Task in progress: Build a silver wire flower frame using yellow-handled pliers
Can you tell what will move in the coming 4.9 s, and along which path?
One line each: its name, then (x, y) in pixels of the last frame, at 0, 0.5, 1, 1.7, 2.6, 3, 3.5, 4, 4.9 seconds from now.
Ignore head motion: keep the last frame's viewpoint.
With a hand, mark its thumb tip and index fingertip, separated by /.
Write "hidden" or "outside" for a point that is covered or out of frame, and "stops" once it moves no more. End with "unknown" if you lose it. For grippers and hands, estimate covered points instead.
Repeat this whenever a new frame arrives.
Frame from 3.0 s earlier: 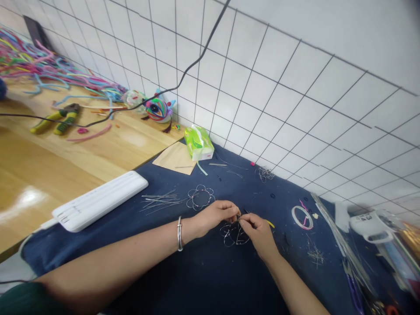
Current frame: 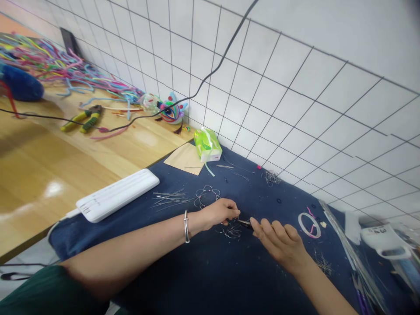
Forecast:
yellow-handled needle-nose pliers: (251, 225) (251, 226) (249, 226) (251, 226) (256, 233) (259, 233) (259, 235) (256, 236) (260, 232)
silver wire flower frame: (231, 227) (230, 229) (229, 230) (229, 228) (236, 223) (241, 219) stops
left hand: (241, 213)/(237, 216) (242, 213)/(237, 217) (241, 214)/(237, 217) (242, 214)/(237, 217) (243, 214)/(242, 217) (243, 216)/(246, 216) (243, 217)/(249, 220) (243, 222)/(250, 226) (244, 215)/(246, 217)
right hand: (265, 236)/(251, 226) (265, 236)/(254, 226) (265, 237)/(251, 229) (256, 235)/(253, 222) (253, 239)/(257, 226) (256, 239)/(259, 227) (257, 243)/(258, 232) (260, 241)/(256, 251) (261, 241)/(262, 228)

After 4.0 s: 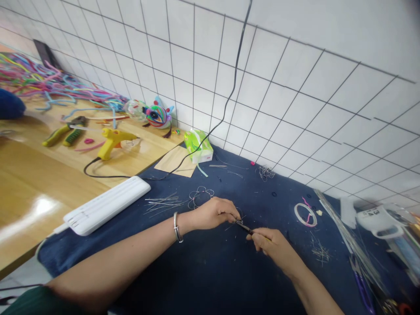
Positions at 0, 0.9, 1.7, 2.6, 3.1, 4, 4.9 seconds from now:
yellow-handled needle-nose pliers: (249, 230) (253, 226) (251, 229) (253, 227) (251, 227) (241, 215) (245, 212)
silver wire flower frame: (236, 217) (234, 218) (231, 225) (231, 217) (232, 215) (230, 217) (230, 219)
left hand: (235, 217)/(243, 221) (236, 211)/(238, 213) (236, 216)/(242, 218) (234, 209)/(233, 210) (232, 210)/(234, 211) (234, 212)/(234, 211) (232, 207)/(232, 209)
right hand: (253, 234)/(251, 245) (255, 235)/(255, 222) (252, 236)/(248, 228) (254, 234)/(251, 225) (251, 235)/(250, 224) (238, 219)/(238, 215) (242, 217)/(243, 213)

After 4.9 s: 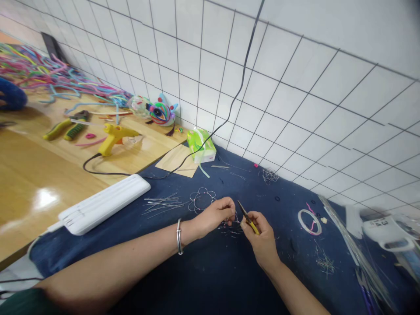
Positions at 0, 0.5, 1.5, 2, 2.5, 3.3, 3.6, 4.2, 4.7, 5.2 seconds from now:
yellow-handled needle-nose pliers: (248, 219) (249, 221) (252, 219) (252, 218) (252, 219) (252, 218) (252, 218) (251, 220) (255, 222) (254, 225)
left hand: (234, 213)/(235, 215) (233, 214)/(240, 213) (234, 219)/(239, 215) (232, 221)/(239, 223) (237, 223)/(241, 221) (238, 221)/(238, 219) (239, 224)/(236, 229) (237, 223)/(236, 220) (233, 218)/(234, 214) (233, 220)/(235, 217)
right hand: (245, 223)/(245, 219) (245, 224)/(245, 220) (247, 222)/(248, 219) (248, 222)/(249, 218) (248, 222)/(249, 218) (248, 222)/(249, 217) (248, 223)/(249, 218) (249, 224)/(250, 218) (258, 231)/(253, 221) (257, 232)/(253, 222)

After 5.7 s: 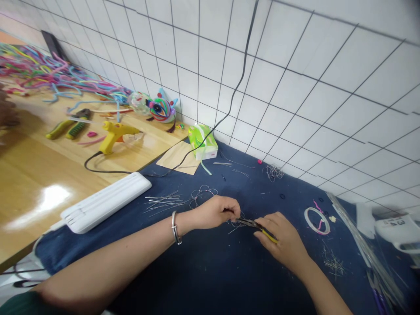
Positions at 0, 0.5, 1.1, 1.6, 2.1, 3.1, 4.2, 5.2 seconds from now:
yellow-handled needle-nose pliers: (257, 227) (260, 224) (250, 219) (253, 211) (258, 211) (260, 210) (260, 209) (254, 214)
silver wire flower frame: (236, 221) (236, 223) (236, 224) (239, 218) (244, 214) (245, 213) (244, 214) (242, 219)
left hand: (233, 216)/(239, 220) (236, 217)/(243, 214) (242, 218)/(243, 214) (239, 204)/(241, 202) (247, 222)/(249, 209) (246, 217)/(246, 207) (237, 207)/(243, 204) (244, 208)/(243, 211)
right hand: (259, 233)/(256, 222) (260, 230)/(256, 223) (245, 227)/(245, 218) (247, 216)/(247, 209) (251, 215)/(251, 208) (255, 213)/(253, 207) (254, 213)/(253, 208) (251, 217)/(247, 213)

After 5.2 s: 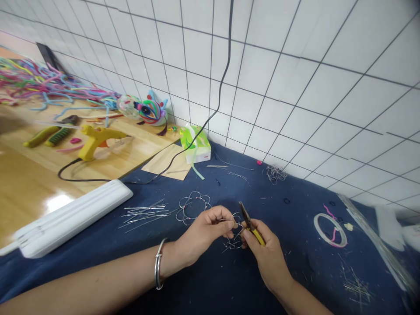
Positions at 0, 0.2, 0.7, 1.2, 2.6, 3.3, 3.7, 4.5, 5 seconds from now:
silver wire flower frame: (234, 234) (234, 235) (237, 242) (235, 242) (233, 246) (238, 242) (239, 239) (229, 233) (232, 239)
left hand: (235, 221)/(236, 224) (235, 220)/(234, 226) (238, 227)/(236, 233) (241, 226)/(237, 235) (240, 219)/(235, 226) (241, 242)/(239, 230) (236, 230)/(235, 230) (231, 220)/(235, 216) (236, 224)/(238, 229)

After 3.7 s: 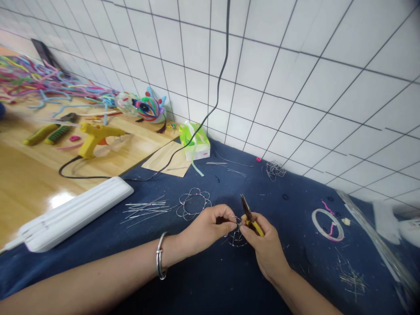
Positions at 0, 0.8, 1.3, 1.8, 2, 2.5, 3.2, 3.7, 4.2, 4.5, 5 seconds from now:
yellow-handled needle-nose pliers: (250, 218) (253, 219) (249, 222) (251, 220) (248, 222) (246, 225) (242, 228) stops
silver wire flower frame: (238, 233) (228, 227) (231, 233) (230, 233) (229, 232) (221, 231) stops
left hand: (235, 224)/(234, 224) (230, 214)/(234, 211) (235, 218)/(237, 223) (232, 216)/(232, 221) (231, 215)/(229, 221) (227, 213)/(226, 216) (227, 216)/(226, 220) (227, 213)/(225, 217) stops
right hand: (243, 226)/(244, 219) (248, 225)/(247, 216) (243, 229)/(242, 223) (244, 229)/(243, 221) (243, 229)/(241, 223) (252, 228)/(247, 231) (248, 231)/(245, 235) stops

